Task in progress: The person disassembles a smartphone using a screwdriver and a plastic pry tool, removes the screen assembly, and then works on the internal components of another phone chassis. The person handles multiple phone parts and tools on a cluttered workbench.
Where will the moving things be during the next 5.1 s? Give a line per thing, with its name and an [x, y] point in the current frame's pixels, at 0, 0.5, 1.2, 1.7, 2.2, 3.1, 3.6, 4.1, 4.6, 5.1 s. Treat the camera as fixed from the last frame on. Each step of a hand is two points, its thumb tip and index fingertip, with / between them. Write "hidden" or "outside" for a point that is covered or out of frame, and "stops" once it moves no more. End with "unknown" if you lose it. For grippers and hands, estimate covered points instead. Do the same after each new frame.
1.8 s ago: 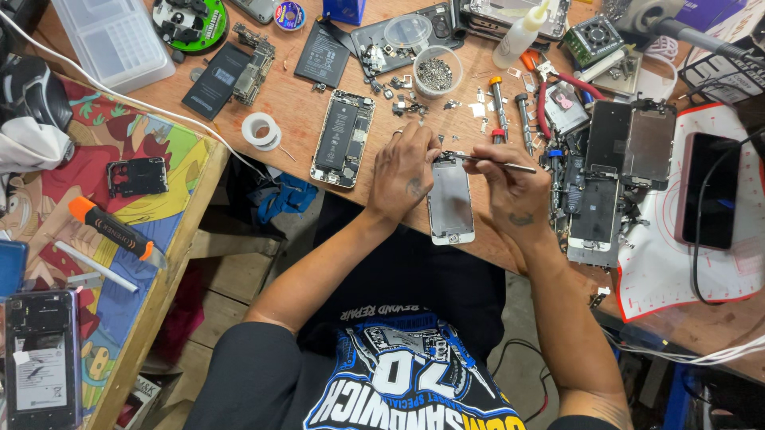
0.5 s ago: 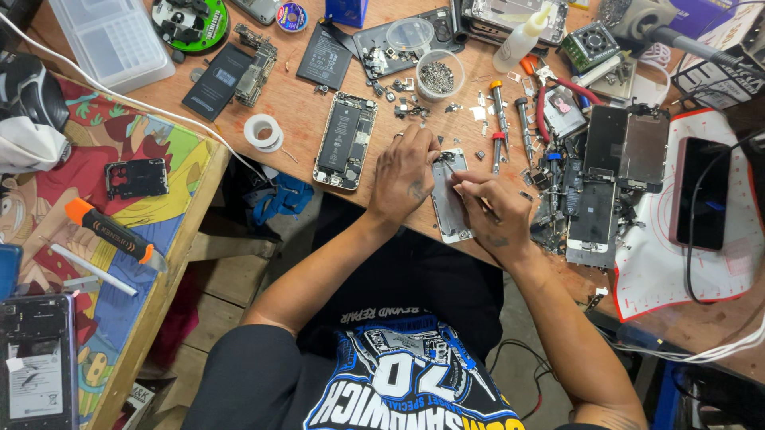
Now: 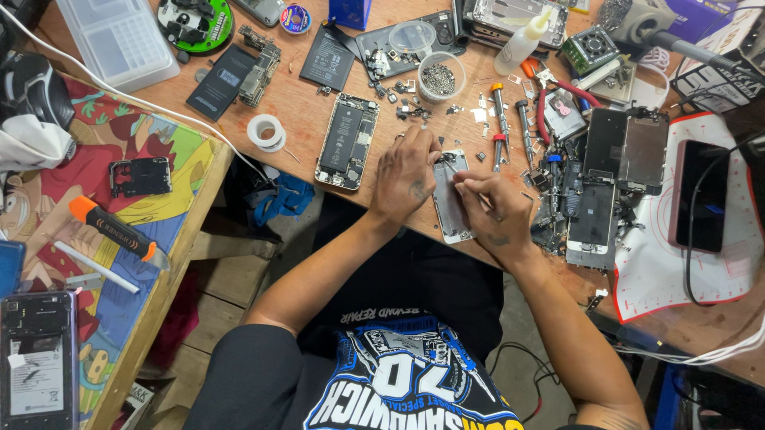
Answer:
metal tweezers: [477, 195] [496, 166] [482, 189] [467, 201] [474, 196] [477, 167] [464, 180] [457, 183] stops
right hand: [461, 185]/[467, 183] [474, 159]/[479, 160] [465, 180]/[473, 182] [452, 192]/[460, 191] [455, 186]/[463, 181] [479, 171]/[479, 160] [467, 188]/[469, 184] [456, 190]/[467, 190] [454, 194]/[460, 190] [454, 187]/[461, 184]

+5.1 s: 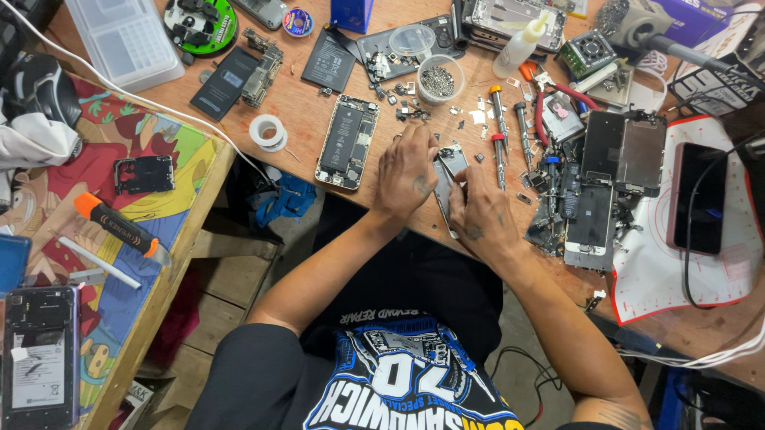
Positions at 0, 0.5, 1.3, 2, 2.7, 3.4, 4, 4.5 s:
metal tweezers: [453, 182] [460, 174] [462, 179] [452, 181] [464, 176] [463, 174] [460, 175] [480, 149]
gray metal screen backplate: [448, 191] [452, 189] [453, 187] [460, 180] [456, 182] [457, 179] [459, 180] [462, 187]
small black flex cable: [446, 152] [447, 151] [448, 151] [450, 151] [447, 147] [449, 140] [450, 134] [434, 123]
left hand: [431, 147]/[431, 148] [434, 149]/[432, 147] [438, 148]/[433, 148] [440, 149]/[434, 148] [439, 150]/[440, 138] [446, 136]/[436, 137] [448, 133]/[438, 138] [434, 118]/[434, 126]
right hand: [455, 187]/[462, 184] [467, 178]/[465, 171] [464, 184]/[467, 178] [455, 189]/[457, 188] [462, 184]/[470, 178] [461, 187]/[470, 179] [457, 186]/[466, 181] [481, 170]/[487, 151]

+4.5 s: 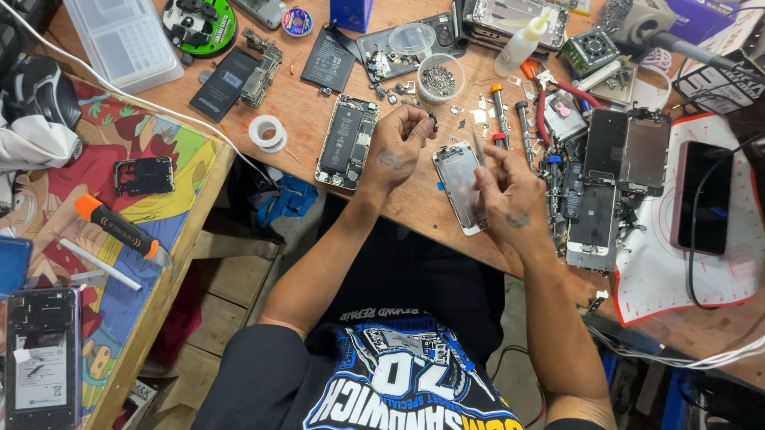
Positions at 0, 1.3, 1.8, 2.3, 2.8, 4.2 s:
white phone screen assembly: [463, 188] [465, 185] [456, 178] [451, 186] [452, 187] [435, 197]
metal tweezers: [479, 149] [493, 131] [485, 149] [485, 143] stops
gray metal screen backplate: [461, 188] [465, 185] [456, 178] [451, 186] [452, 187] [439, 202]
small black flex cable: [433, 123] [428, 144] [425, 137] [427, 137] hidden hidden
left hand: [432, 118]/[433, 126] [441, 141]/[440, 146] [422, 134]/[422, 139] [426, 133]/[425, 136] [422, 158]/[450, 160] [426, 150]/[463, 150]
right hand: [480, 170]/[486, 151] [491, 150]/[500, 134] [487, 163]/[502, 164] [483, 158]/[491, 151] [464, 175]/[474, 131] [466, 186]/[478, 165]

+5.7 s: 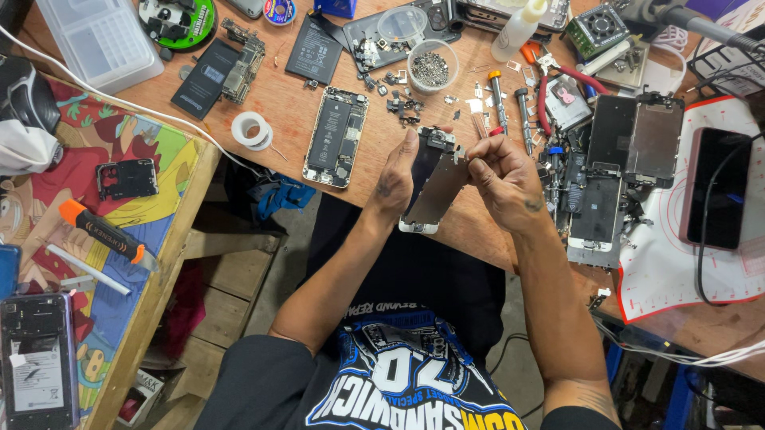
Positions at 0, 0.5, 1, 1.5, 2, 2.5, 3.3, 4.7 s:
white phone screen assembly: [429, 182] [425, 164] [430, 164] [429, 164] [429, 167] [416, 173] [412, 174] [431, 166]
gray metal screen backplate: [440, 189] [446, 176] [446, 177] [447, 177] [468, 155] [488, 139] [600, 145] [609, 187]
left hand: [406, 128]/[450, 130] [398, 115]/[441, 112] [403, 113]/[449, 111] [403, 113]/[449, 115] [400, 115]/[450, 114] [415, 142]/[436, 135] [410, 145]/[425, 134] [417, 141]/[431, 140]
right hand: [476, 162]/[475, 153] [445, 201]/[444, 182] [439, 190]/[463, 190] [442, 192]/[449, 187] [458, 166]/[471, 169] [492, 143]/[502, 119] [625, 134]/[644, 117] [621, 175]/[639, 171]

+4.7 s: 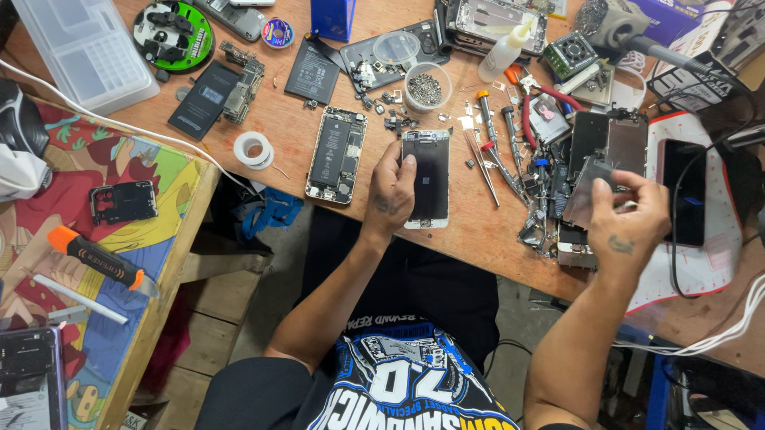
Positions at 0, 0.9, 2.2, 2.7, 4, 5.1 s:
white phone screen assembly: [426, 179] [431, 194] [439, 201] [434, 204] stops
open phone chassis with battery: [336, 155] [336, 155] [336, 155] [336, 155] [339, 151] [384, 183]
left hand: [412, 155]/[424, 154] [431, 157]/[429, 172] [403, 128]/[395, 123] [407, 118]/[401, 111] [365, 174]/[330, 137] [359, 165]/[349, 125]
right hand: [599, 182]/[615, 178] [445, 168]/[446, 151] [455, 172]/[457, 158] [449, 175]/[452, 160] outside/[405, 421] [398, 176]/[405, 142]

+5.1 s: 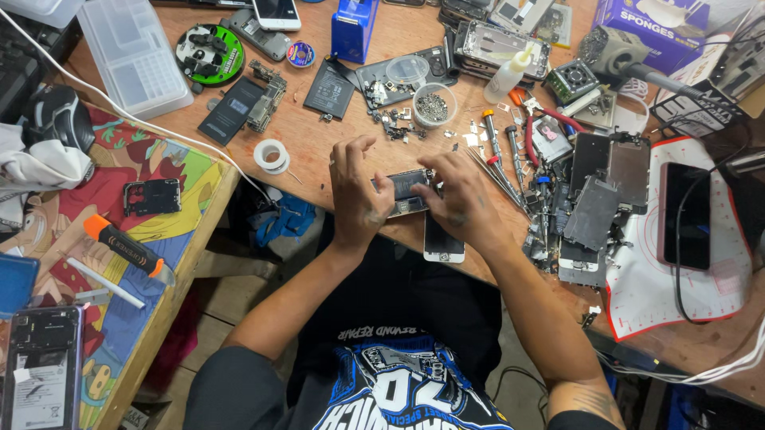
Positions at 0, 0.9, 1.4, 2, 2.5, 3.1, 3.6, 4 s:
open phone chassis with battery: [400, 192] [403, 158] [398, 159] [399, 158] [403, 153] [406, 157] [409, 160] [415, 164]
left hand: [377, 177]/[371, 140] [400, 155]/[389, 153] [395, 155]/[384, 156] [397, 157]/[387, 158] [413, 157]/[399, 140] [413, 158]/[404, 148] [416, 160]/[406, 149] [423, 165]/[411, 155]
right hand: [413, 190]/[421, 158] [494, 115]/[491, 105] [491, 122]/[481, 117] [486, 108]/[482, 101] [479, 150]/[468, 141] [446, 172]/[447, 164] [443, 172]/[447, 168] [452, 174]/[449, 170]

